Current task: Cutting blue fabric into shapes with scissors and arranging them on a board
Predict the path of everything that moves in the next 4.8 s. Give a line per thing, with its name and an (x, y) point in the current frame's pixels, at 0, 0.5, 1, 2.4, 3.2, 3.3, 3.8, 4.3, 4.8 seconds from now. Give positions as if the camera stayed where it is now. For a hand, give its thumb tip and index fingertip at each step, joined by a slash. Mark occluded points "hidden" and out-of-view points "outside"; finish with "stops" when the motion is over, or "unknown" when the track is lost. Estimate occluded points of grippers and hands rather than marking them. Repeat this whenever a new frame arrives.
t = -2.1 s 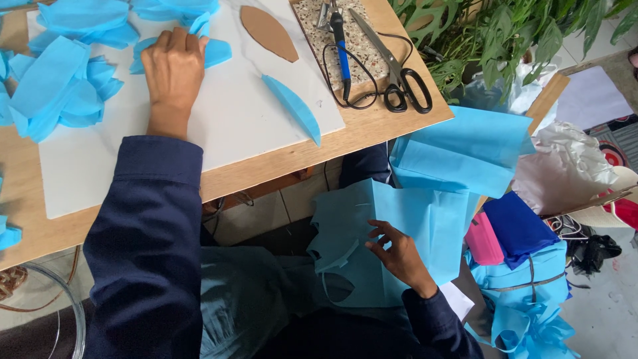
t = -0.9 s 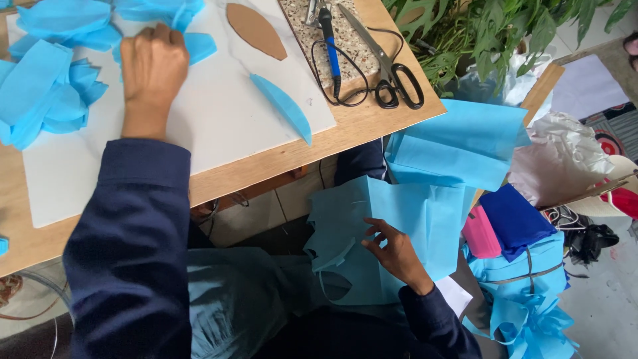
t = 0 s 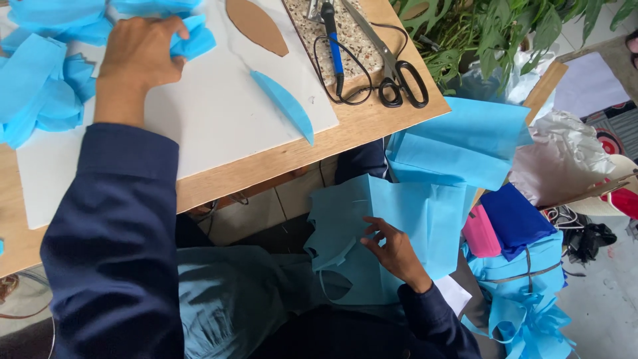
stack of blue fabric petals: (171, 40) (164, 37) (174, 52) (310, 214) (313, 218) (314, 219) (316, 221) (321, 219) (328, 220)
left hand: (175, 56)/(177, 31) (179, 43)/(175, 34) (146, 44)/(140, 8) (292, 205)/(305, 174) (306, 216)/(309, 187) (298, 220)/(315, 193) (278, 214)/(320, 190) (331, 221)/(328, 192) (327, 226)/(328, 191)
right hand: (361, 242)/(363, 219) (361, 246)/(363, 221) (354, 242)/(357, 206) (334, 223)/(347, 203) (332, 230)/(344, 220) (334, 228)/(345, 221) (333, 231)/(346, 223) (332, 233)/(345, 222) (342, 229)/(345, 212)

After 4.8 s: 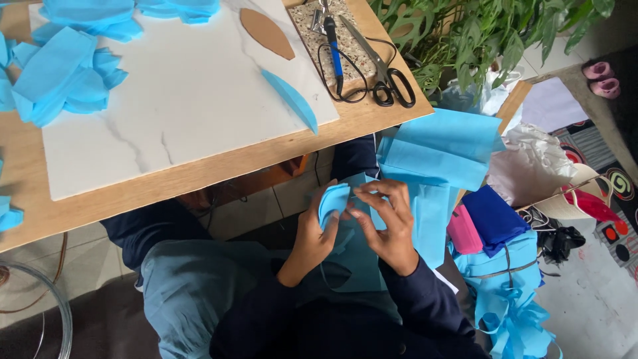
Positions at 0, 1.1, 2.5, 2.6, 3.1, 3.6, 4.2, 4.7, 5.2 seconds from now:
stack of blue fabric petals: (334, 204) (339, 208) (347, 212) (347, 212) (347, 213) (346, 210) (351, 215) (355, 229) (288, 198)
left hand: (333, 210)/(334, 178) (344, 217)/(340, 180) (346, 219)/(357, 202) (349, 219)/(358, 202) (352, 221)/(360, 212) (347, 217)/(358, 213) (351, 216)/(363, 214) (350, 229)/(364, 231) (252, 193)/(256, 184)
right hand: (350, 208)/(354, 192) (348, 206)/(346, 210) (351, 205)/(354, 213) (352, 204)/(354, 213) (353, 204)/(352, 197) (354, 209)/(348, 213) (354, 204)/(355, 191) (354, 225)/(338, 205) (323, 190)/(314, 184)

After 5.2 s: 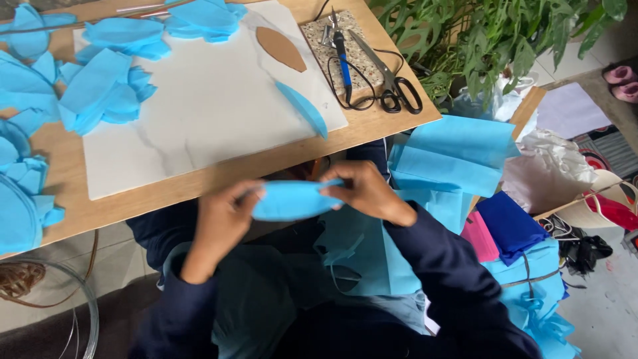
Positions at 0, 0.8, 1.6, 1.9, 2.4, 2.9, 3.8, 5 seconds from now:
stack of blue fabric petals: (294, 199) (234, 117) (230, 125) (279, 227) (305, 278) (314, 255) (327, 245) (300, 266)
left hand: (259, 195)/(263, 187) (209, 125)/(212, 116) (193, 136)/(182, 113) (45, 131)/(30, 111) (150, 99)/(112, 77) (139, 78)/(94, 46) (310, 217)/(320, 214) (264, 222)/(271, 229)
right hand: (327, 192)/(319, 186) (262, 122)/(252, 107) (266, 121)/(255, 118) (305, 218)/(302, 219) (322, 280)/(319, 280) (327, 268)/(319, 261) (335, 258)/(332, 252) (315, 279)/(302, 265)

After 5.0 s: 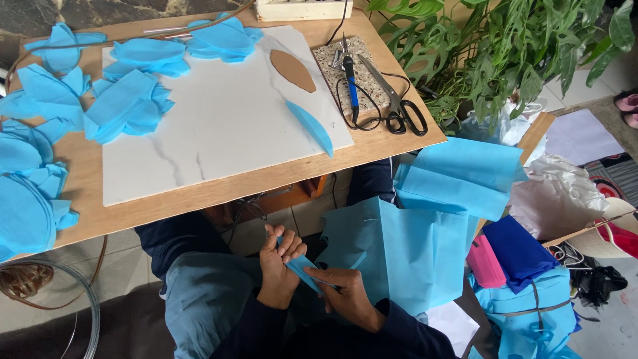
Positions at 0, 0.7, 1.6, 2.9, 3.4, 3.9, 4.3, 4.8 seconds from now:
stack of blue fabric petals: (304, 271) (298, 262) (294, 263) (298, 265) (299, 263) (297, 264) (292, 261) (290, 261)
left hand: (271, 227)/(277, 234) (260, 228)/(280, 235) (261, 236)/(284, 240) outside (32, 214)/outside (36, 212)/outside outside outside
right hand: (318, 285)/(305, 271) (312, 280)/(312, 250) (307, 271)/(301, 265) (309, 272)/(303, 273) (309, 270)/(303, 276) (307, 271)/(302, 277) (303, 267)/(296, 268) (300, 266)/(295, 268)

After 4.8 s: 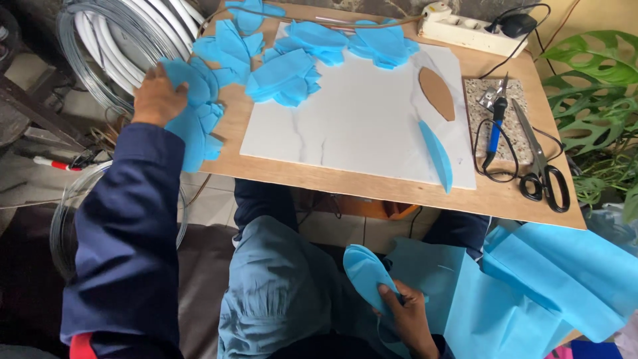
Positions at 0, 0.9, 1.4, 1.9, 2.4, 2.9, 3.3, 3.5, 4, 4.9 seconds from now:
stack of blue fabric petals: (371, 278) (369, 276) (369, 277) (368, 275) (367, 275) (368, 275) (365, 265) (322, 272) (307, 261) (192, 63)
left hand: (183, 85)/(156, 62) (187, 86)/(179, 65) (190, 83)/(181, 67) (198, 90)/(197, 73) (202, 91)/(195, 71) (206, 84)/(193, 67) (181, 72)/(194, 74) (304, 261)/(311, 224) (285, 253)/(289, 250) (165, 63)/(160, 53)
right hand: (381, 288)/(373, 287) (382, 287)/(375, 294) (381, 287)/(373, 287) (379, 285)/(372, 290) (377, 285)/(370, 289) (379, 285)/(372, 290) (378, 273)/(369, 276) (338, 279)/(332, 274) (319, 267)/(315, 260) (355, 277)/(350, 266)

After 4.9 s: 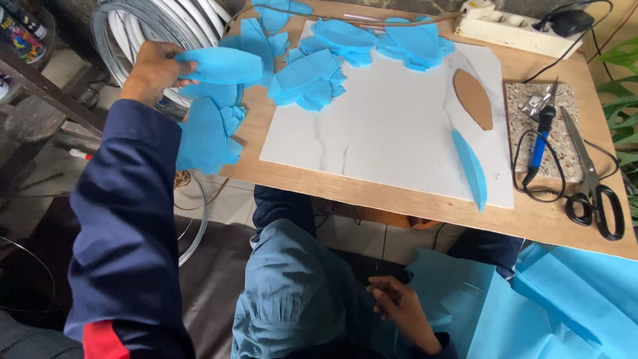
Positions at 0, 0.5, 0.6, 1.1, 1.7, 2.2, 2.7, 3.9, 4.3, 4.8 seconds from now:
stack of blue fabric petals: (218, 66) (220, 78) (220, 78) (220, 70) (216, 69) (216, 72) (215, 71) (217, 47) (214, 71) (223, 73)
left hand: (192, 66)/(187, 56) (197, 76)/(192, 62) (197, 77)/(192, 62) (190, 62)/(188, 50) (185, 66)/(180, 61) (192, 66)/(177, 59) (190, 65)/(172, 62) (188, 41)/(185, 35) (188, 66)/(182, 56) (199, 59)/(192, 28)

